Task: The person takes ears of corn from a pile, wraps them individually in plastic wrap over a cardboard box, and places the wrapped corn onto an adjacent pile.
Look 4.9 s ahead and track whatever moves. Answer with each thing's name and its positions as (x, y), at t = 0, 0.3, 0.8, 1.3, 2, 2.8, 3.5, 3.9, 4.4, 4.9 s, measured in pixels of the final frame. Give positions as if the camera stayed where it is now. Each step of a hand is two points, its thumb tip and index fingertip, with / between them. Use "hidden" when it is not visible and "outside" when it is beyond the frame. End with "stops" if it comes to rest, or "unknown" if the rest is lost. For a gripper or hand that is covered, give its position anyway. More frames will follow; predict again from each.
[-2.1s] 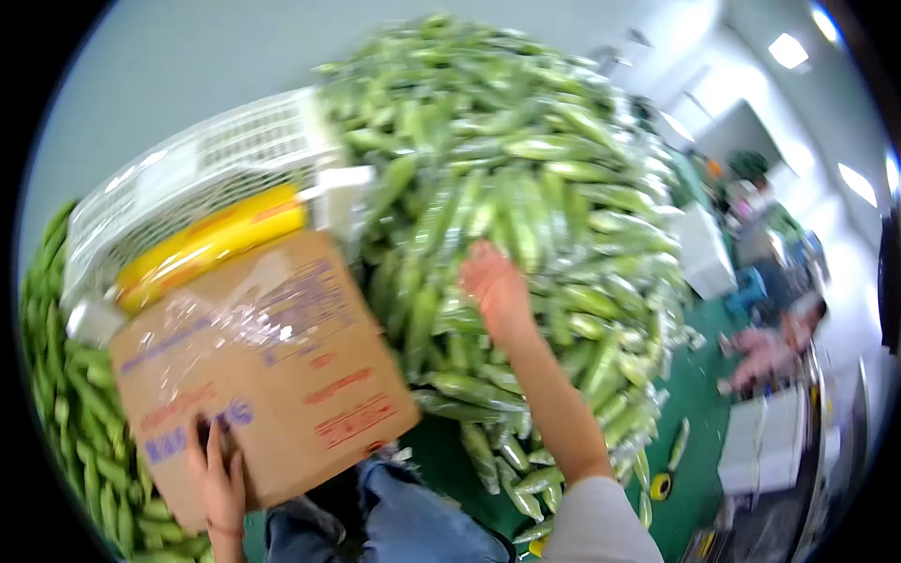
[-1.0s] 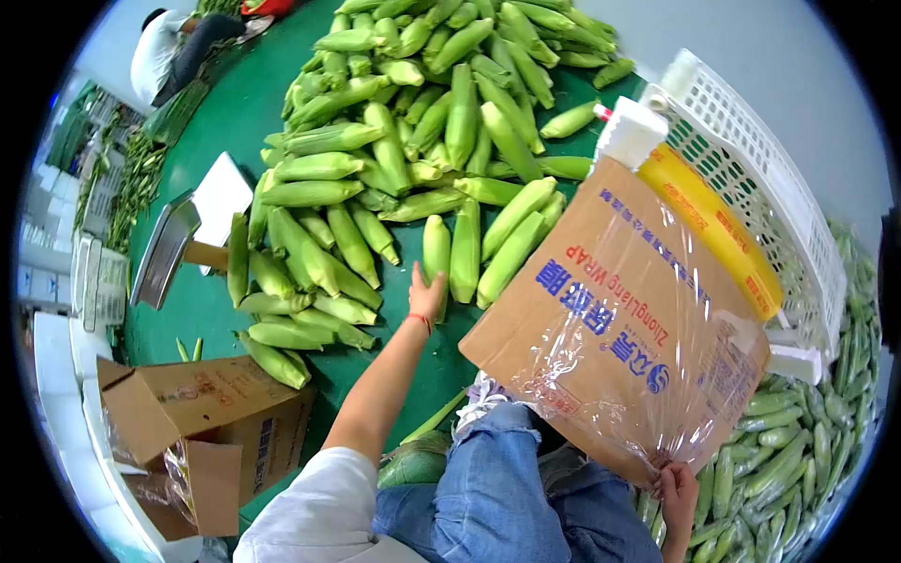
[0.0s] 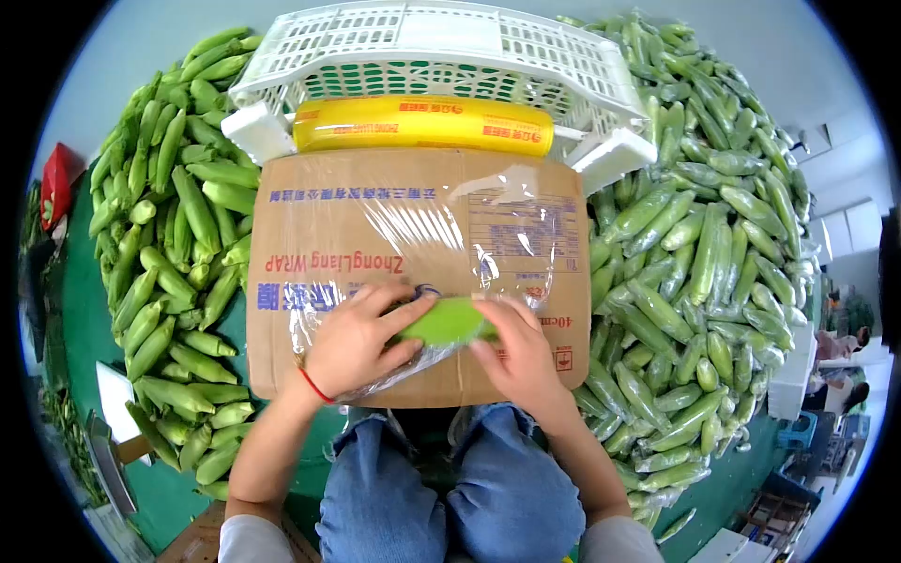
ear of corn in green husk: (443, 324) (415, 304) (418, 353) (417, 338) (413, 383) (382, 409) (485, 359) (632, 322) hidden hidden
left hand: (409, 342)/(418, 300) (311, 335)/(306, 323) (429, 369)/(405, 312) (416, 346)/(405, 298) (403, 248)/(406, 182) (243, 302)/(272, 230) (399, 388)/(390, 346) (513, 394)/(531, 316) (370, 353)/(358, 304) (337, 230)/(334, 223)
right hand: (485, 342)/(492, 313) (446, 294)/(465, 275) (433, 324)/(462, 314) (437, 353)/(430, 300) (448, 399)/(457, 353) (391, 356)/(343, 416) (613, 279)/(580, 262) (597, 339)/(579, 318) (773, 296)/(764, 289) (529, 247)/(533, 240)

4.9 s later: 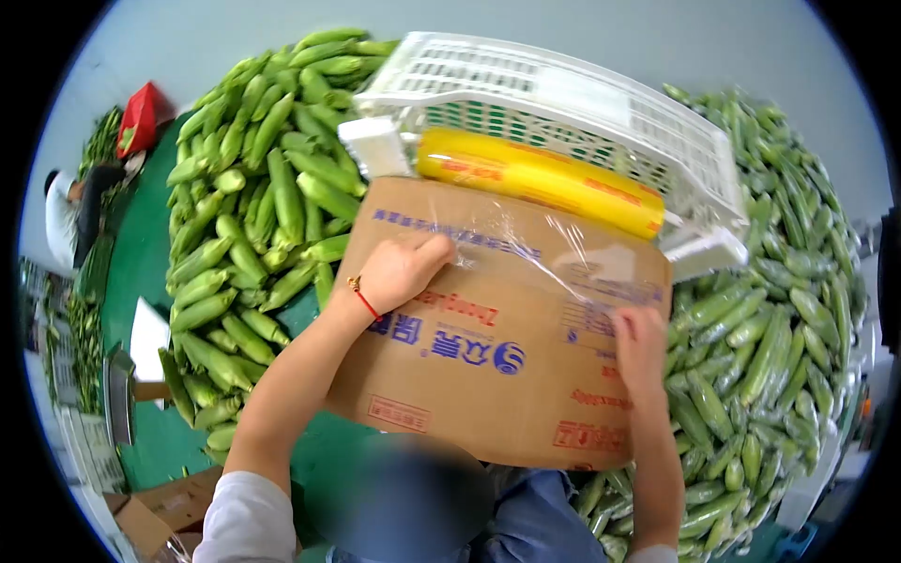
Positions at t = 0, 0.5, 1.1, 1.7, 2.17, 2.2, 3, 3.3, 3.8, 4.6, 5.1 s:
ear of corn in green husk: (290, 284) (290, 284) (321, 300) (449, 340) (517, 345) (515, 339) (500, 406) (509, 344) (517, 322) (516, 418) (513, 389)
left hand: (440, 264)/(440, 256) (341, 449)/(334, 436) (343, 324)/(318, 321) (367, 380)/(378, 322) (469, 381)/(476, 312) (455, 388)/(456, 324) (499, 396)/(505, 340) (519, 304)/(497, 301) (512, 270)/(513, 215) (491, 360)/(528, 297) (439, 319)/(447, 290)
right hand: (616, 324)/(621, 317) (584, 437)/(587, 439) (592, 432)/(592, 434) (577, 444)/(577, 441) (526, 354)/(545, 322) (523, 349)/(544, 319) (503, 387)/(524, 372) (502, 373)/(523, 325) (507, 347)/(521, 300) (543, 385)/(481, 447) (554, 427)/(583, 375)

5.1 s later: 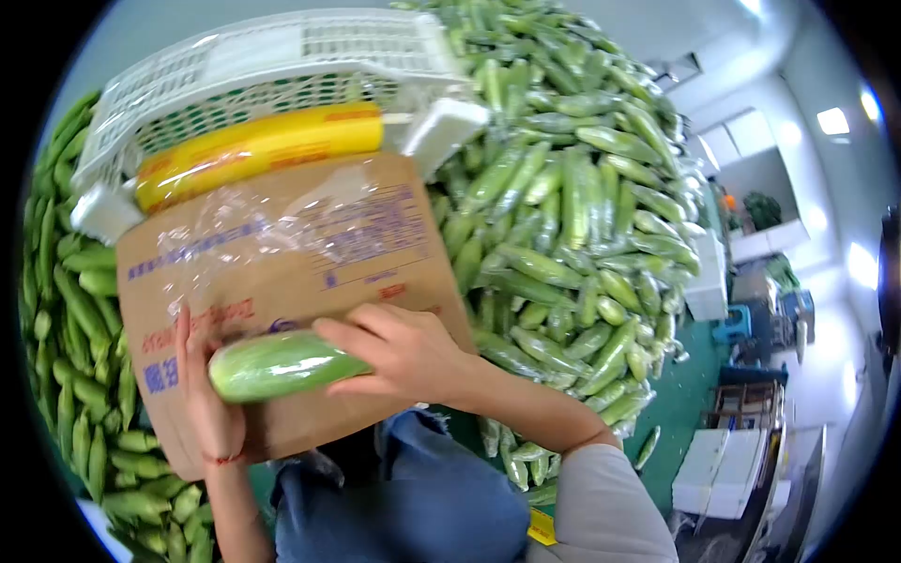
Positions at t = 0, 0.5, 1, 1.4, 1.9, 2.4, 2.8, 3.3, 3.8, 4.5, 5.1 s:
ear of corn in green husk: (296, 365) (406, 368) (603, 297) (599, 324) (687, 285) hidden hidden hidden hidden hidden hidden
brown printed cardboard box: (289, 303) (289, 303) (289, 303) (289, 303) (289, 303) (289, 303) (276, 289) (284, 299) (261, 222) (230, 231) (230, 231)
yellow roll of plastic wrap: (258, 151) (258, 151) (258, 151) (258, 151) (258, 151) (258, 151) (250, 146) (250, 153) (216, 98) (204, 111) (204, 111)
white plastic crate with foam roll holders: (260, 77) (260, 77) (260, 77) (260, 77) (260, 77) (260, 77) (248, 72) (247, 77) (210, 42) (202, 51) (202, 51)
green bundled sack seat: hidden hidden hidden hidden hidden hidden hidden hidden hidden (380, 502) (352, 439)
left hand: (197, 342)/(198, 309) (366, 461)/(335, 373) (351, 400)/(350, 352) (322, 400)/(317, 364) (317, 402)/(315, 369) (302, 399)/(297, 377) (209, 282)/(191, 247) (183, 206)/(169, 212) (153, 158)/(146, 146) (262, 521)/(248, 494) (243, 450)/(248, 428)
right hand: (339, 382)/(327, 319) (469, 265)/(456, 229) (613, 296)/(585, 289) (606, 327)/(592, 320) (674, 282)/(677, 290) (507, 345)/(518, 318) (421, 388)/(449, 343) (427, 352)/(424, 345) (370, 240)/(385, 228) (431, 359)/(434, 337) (408, 286)/(419, 277)

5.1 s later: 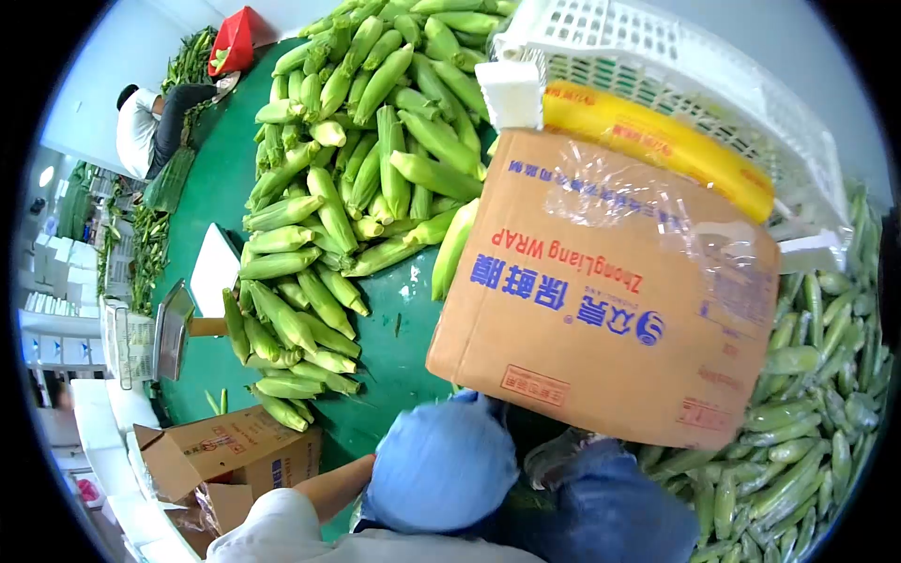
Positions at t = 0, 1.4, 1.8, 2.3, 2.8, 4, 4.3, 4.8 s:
ear of corn in green husk: (449, 325) (449, 325) (449, 325) (449, 325) (449, 325) (449, 325) (449, 325) (519, 317)
brown printed cardboard box: (608, 284) (621, 234) (616, 251) stops
yellow roll of plastic wrap: (659, 145) (676, 111) (667, 123) stops
white plastic crate with foam roll holders: (683, 82) (704, 49) (693, 64) stops
green bundled sack seat: (524, 504) (409, 454) stops
left hand: (455, 451)/(469, 426) (447, 279)/(404, 252) (562, 164)/(571, 128) (519, 176)/(527, 168) (472, 349)/(476, 314) (525, 286)/(527, 267) (466, 285)/(471, 282) (462, 312)/(459, 293)
right hand: (672, 460)/(679, 450) (708, 395)/(739, 395) (726, 270)/(735, 252) (757, 342)/(754, 341) (694, 392)/(692, 389) (711, 351)/(723, 325) (702, 376)/(701, 373) (695, 373)/(690, 373)

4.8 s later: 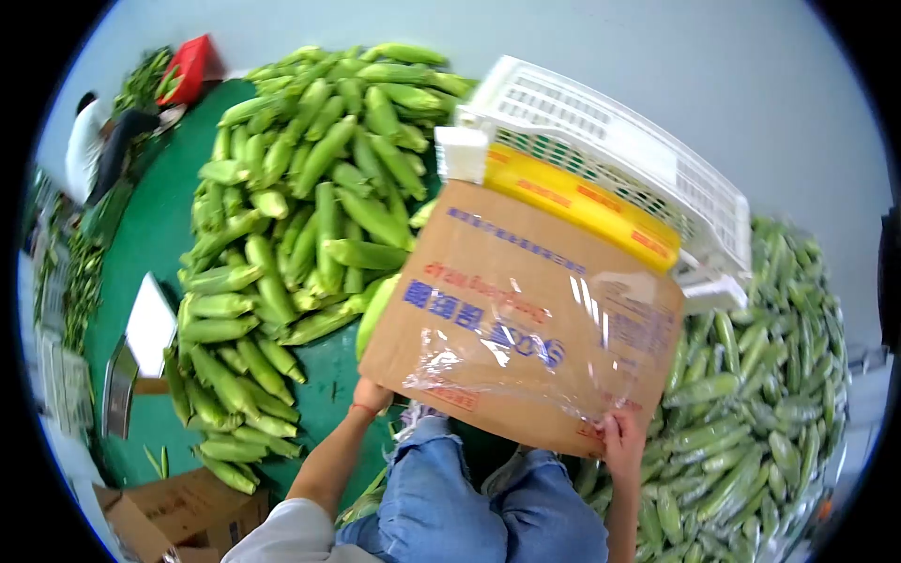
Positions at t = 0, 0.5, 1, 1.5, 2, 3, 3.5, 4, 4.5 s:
ear of corn in green husk: (479, 386) (568, 370) (560, 337) (546, 370) (547, 312) (554, 393) (654, 421) (719, 384) hidden
left hand: (393, 381)/(390, 363) (512, 389)/(548, 348) (508, 380)/(516, 342) (554, 377)/(546, 340) (545, 285)/(560, 234) (538, 312)/(547, 308) (606, 458)/(634, 408) (513, 352)/(537, 325) (432, 370)/(441, 360)
right hand: (610, 419)/(606, 420) (605, 422)/(606, 420) (587, 341)/(597, 326) (571, 352)/(580, 360) (545, 345)/(567, 313) (565, 442)/(589, 399) (731, 409)/(718, 388) (720, 382)/(739, 365) (639, 409)/(637, 411)

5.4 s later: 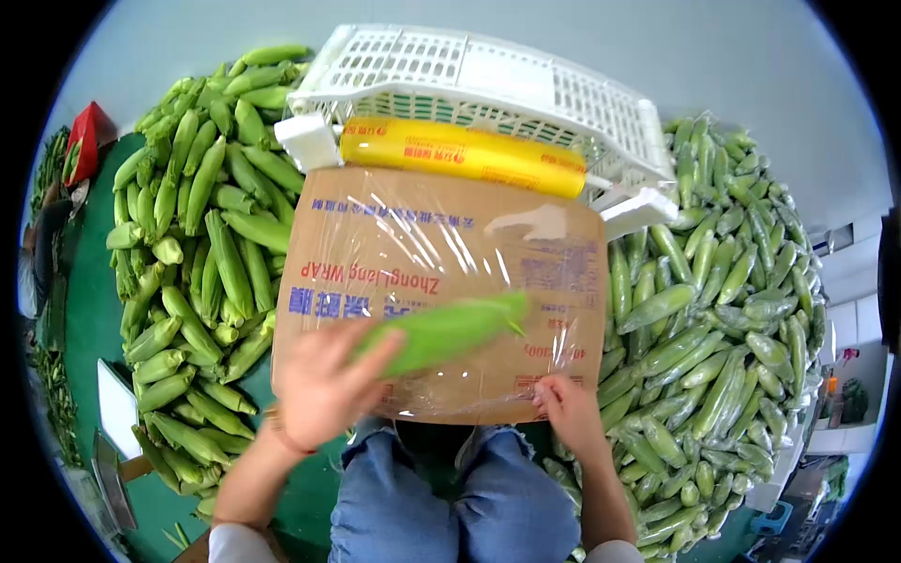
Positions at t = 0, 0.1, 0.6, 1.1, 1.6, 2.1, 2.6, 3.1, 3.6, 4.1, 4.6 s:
ear of corn in green husk: (436, 334) (482, 345) (454, 315) (452, 381) (441, 289) (525, 394) (466, 355) (594, 370) (784, 298) hidden hidden
left hand: (362, 374)/(382, 332) (434, 373)/(465, 338) (352, 347)/(354, 323) (445, 393)/(437, 339) (436, 253)/(438, 196) (506, 342)/(521, 294) (383, 279)/(403, 278) (530, 415)/(521, 339) (448, 372)/(460, 327) (383, 238)/(385, 215) (321, 405)/(319, 400)
right hand: (542, 391)/(541, 391) (546, 402)/(549, 396) (478, 315)/(495, 294) (468, 347)/(485, 345) (443, 323)/(452, 278) (542, 370)/(501, 385) (503, 400)/(520, 347) (704, 338)/(689, 296) (781, 310)/(772, 301) (551, 284)/(558, 263) (578, 396)/(577, 398)

